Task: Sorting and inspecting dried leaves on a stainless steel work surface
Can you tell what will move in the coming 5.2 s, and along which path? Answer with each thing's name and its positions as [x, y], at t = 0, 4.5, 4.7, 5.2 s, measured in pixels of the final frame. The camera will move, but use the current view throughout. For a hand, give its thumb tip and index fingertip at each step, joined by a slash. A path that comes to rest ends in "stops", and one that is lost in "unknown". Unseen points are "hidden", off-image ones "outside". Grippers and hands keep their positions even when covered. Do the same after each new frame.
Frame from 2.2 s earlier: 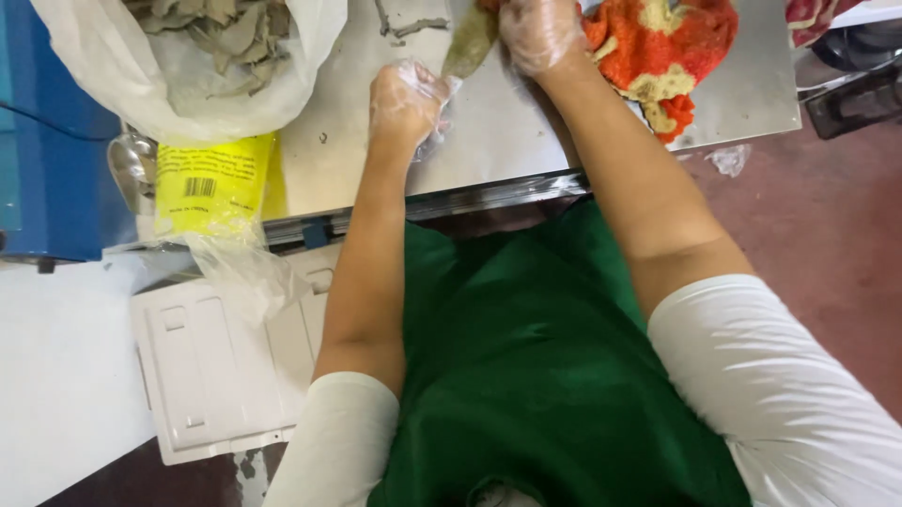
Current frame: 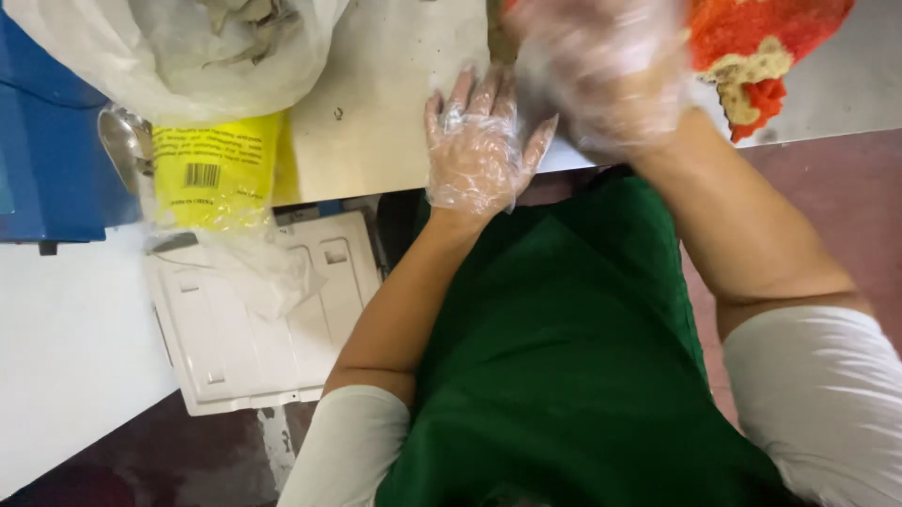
orange and cream cloth: [747, 42] [732, 13] [732, 14] [724, 17]
right hand: [562, 57]/[558, 42] outside outside outside

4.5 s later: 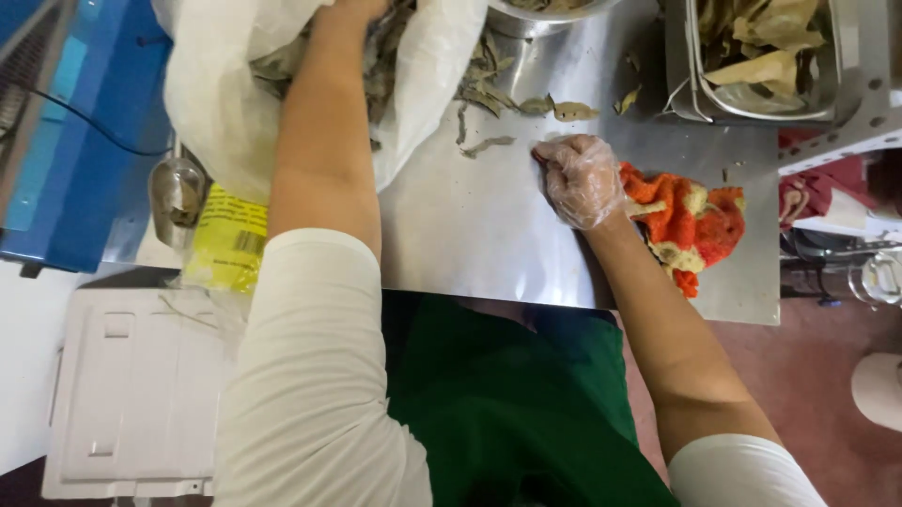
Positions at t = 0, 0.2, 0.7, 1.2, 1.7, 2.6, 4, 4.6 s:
broad gray-green dried leaf: hidden hidden hidden hidden hidden [561, 151] [564, 169] [560, 175]
right hand: [555, 159]/[536, 146] [555, 159]/[536, 143] [548, 157]/[530, 140] [543, 158]/[529, 138] [554, 158]/[558, 124] [560, 163]/[563, 143] [585, 135]/[590, 141] [571, 151]/[559, 148]

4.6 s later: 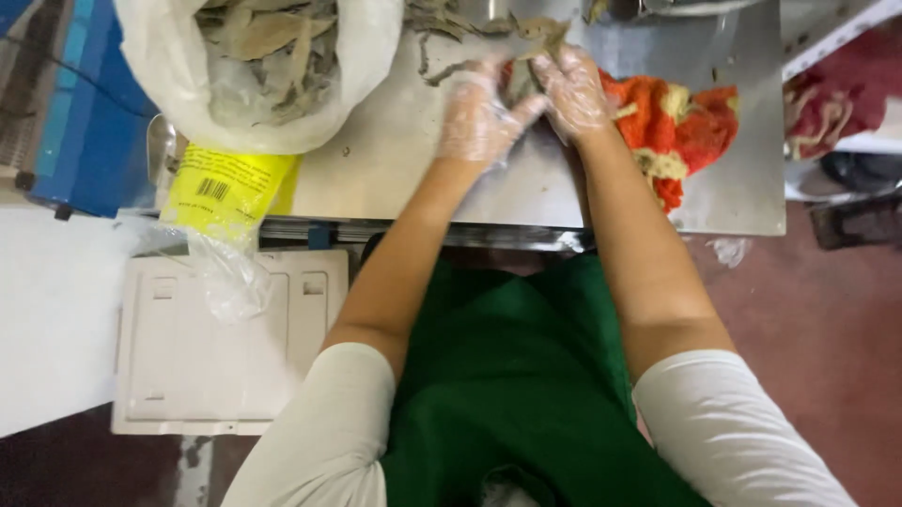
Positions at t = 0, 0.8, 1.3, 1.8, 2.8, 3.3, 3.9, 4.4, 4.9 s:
broad gray-green dried leaf: [521, 82] [508, 88] [517, 94] [533, 75] [501, 89] [510, 90] [503, 94] [494, 97] [507, 87]
left hand: [533, 86]/[518, 65] [484, 52]/[484, 74] [488, 57]/[496, 75] [491, 68]/[505, 65] [468, 46]/[486, 50] [492, 63]/[487, 65] [459, 42]/[486, 53] [450, 43]/[478, 49] [446, 40]/[488, 62]
right hand: [531, 54]/[521, 56] [536, 62]/[531, 82] [560, 56]/[541, 93] [595, 43]/[564, 80] [530, 78]/[525, 92] [520, 86]/[533, 79] [551, 60]/[536, 98] [517, 83]/[518, 93] [571, 49]/[542, 87]

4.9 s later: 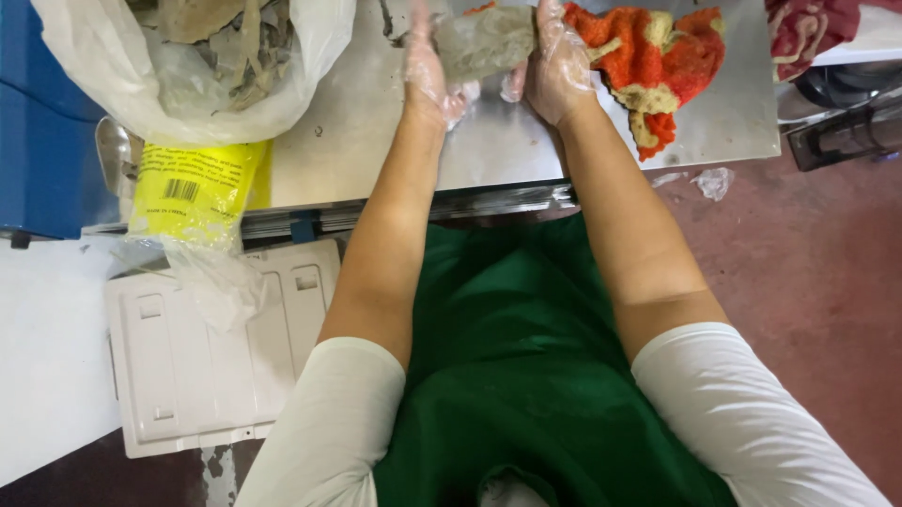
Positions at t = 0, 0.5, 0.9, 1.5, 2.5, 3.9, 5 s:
broad gray-green dried leaf: [483, 42] [479, 36] [491, 34] [466, 30] [493, 43] [522, 53] [528, 36]
left hand: outside/[459, 17] [483, 30]/[451, 11] [446, 3]/[466, 22] [475, 35]/[471, 33] [494, 35]/[507, 19] [525, 91]/[525, 63] [497, 61]/[514, 68]
right hand: outside/[520, 38] [495, 28]/[512, 20] [528, 18]/[519, 16] [539, 12]/[498, 26] [512, 21]/[515, 33] outside/[538, 14] outside/[569, 20]

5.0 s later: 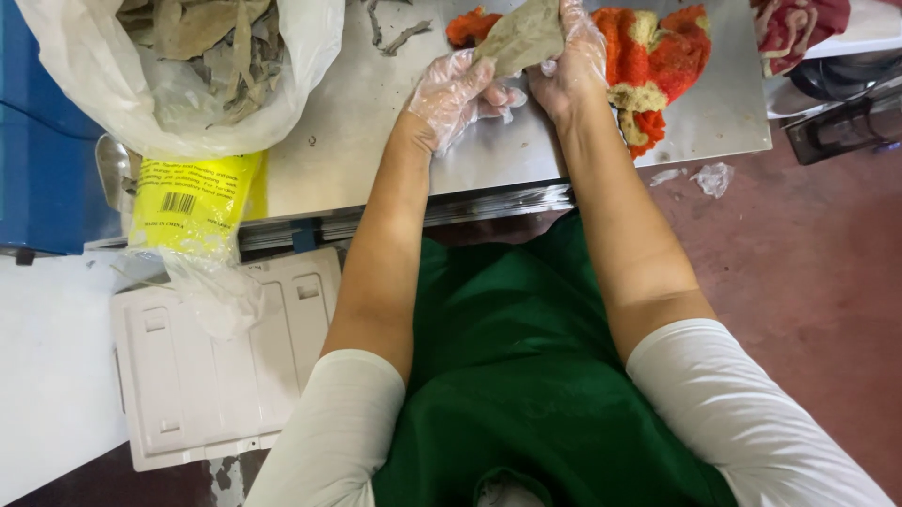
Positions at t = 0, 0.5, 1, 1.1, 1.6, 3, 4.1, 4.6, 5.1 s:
orange and cream cloth: [643, 63] [637, 61] [642, 59] [621, 67] [609, 69] [633, 60] [638, 56] [630, 65] [639, 57]
broad gray-green dried leaf: [520, 38] [423, 16] [453, 51] [457, 43] [487, 68] [477, 79] [483, 74] [489, 36] [504, 26]
left hand: [490, 64]/[507, 70] [404, 56]/[410, 62] [444, 93]/[454, 90] [443, 99]/[452, 95] [455, 115]/[457, 136] [463, 109]/[459, 130] [471, 126]/[474, 113] [485, 134]/[480, 123] [498, 140]/[502, 131]
right hand: outside/[560, 20] outside [528, 20]/[517, 9] [496, 66]/[469, 40] [466, 93]/[448, 88] [527, 53]/[509, 18] [508, 60]/[492, 35] [478, 91]/[468, 69] [475, 70]/[470, 60]

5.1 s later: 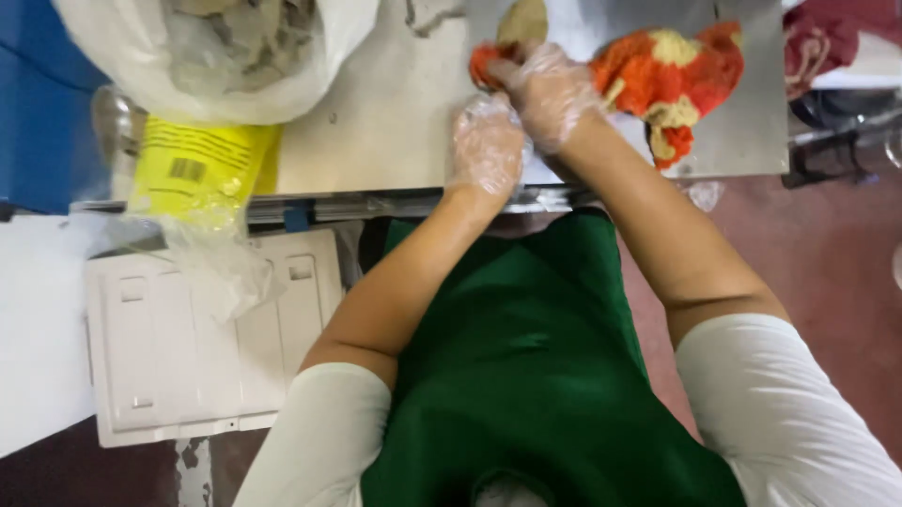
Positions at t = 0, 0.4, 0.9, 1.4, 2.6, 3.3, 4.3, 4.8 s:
orange and cream cloth: [662, 79] [672, 62] [660, 77] [663, 70] [660, 78] [656, 77] [656, 77] [648, 74]
broad gray-green dried leaf: [521, 31] [507, 50] [502, 63] [507, 41] [489, 48] [485, 64] [484, 57] [478, 58]
left hand: [505, 145]/[509, 136] [495, 149]/[495, 140] [493, 141]/[495, 124] [515, 100]/[478, 93] [490, 61]/[479, 62] [473, 90]/[466, 77] [459, 72]/[470, 73] [479, 64]/[474, 68]
right hand: [495, 74]/[489, 63] [549, 35]/[550, 30] [513, 20]/[513, 20] outside [525, 28]/[507, 6] [499, 47]/[491, 26] [516, 35]/[511, 17] [510, 31]/[507, 21]

